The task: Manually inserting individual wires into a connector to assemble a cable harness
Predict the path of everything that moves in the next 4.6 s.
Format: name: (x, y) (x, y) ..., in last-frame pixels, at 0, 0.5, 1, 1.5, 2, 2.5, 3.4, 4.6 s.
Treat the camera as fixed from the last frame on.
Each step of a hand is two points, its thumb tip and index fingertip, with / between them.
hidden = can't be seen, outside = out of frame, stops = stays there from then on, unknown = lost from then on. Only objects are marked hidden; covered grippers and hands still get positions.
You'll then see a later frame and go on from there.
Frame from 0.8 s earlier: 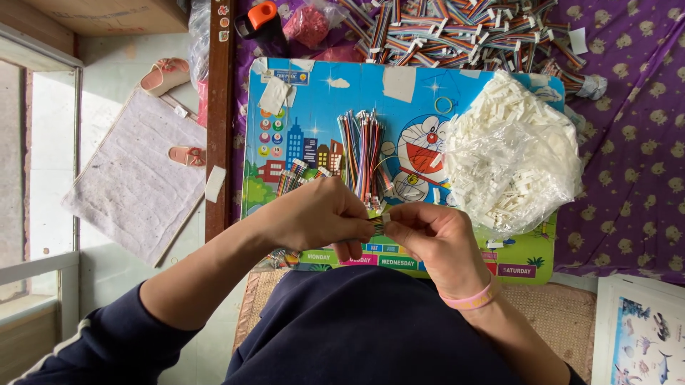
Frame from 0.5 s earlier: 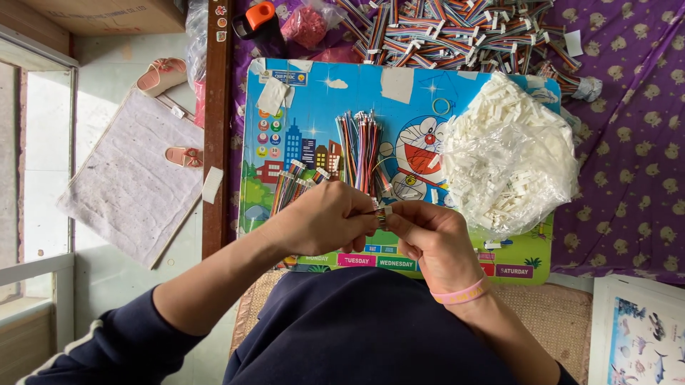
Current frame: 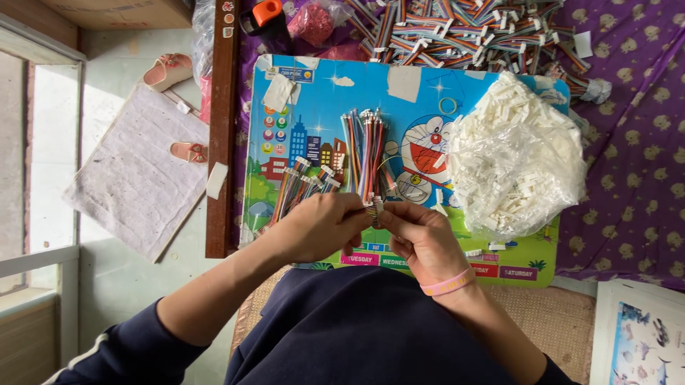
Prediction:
multicolored wire harness with white connector: (370, 213) (320, 201) (269, 188) stops
multicolored ribbon of wires: hidden hidden (346, 150) (369, 155) (379, 161) (366, 186) (362, 243) (351, 247)
left hand: (370, 218)/(361, 236) (346, 202)/(343, 211) (357, 198)/(347, 203) (377, 203)/(372, 209) (405, 200)/(406, 220) (365, 121)/(378, 132) (414, 214)/(411, 226) (402, 213)/(408, 226)
right hand: (378, 216)/(377, 209) (383, 216)/(378, 202) (408, 204)/(400, 185) (402, 209)/(389, 210) (395, 218)/(393, 234) (384, 237)/(382, 260) (416, 195)/(406, 205) (408, 193)/(390, 194)

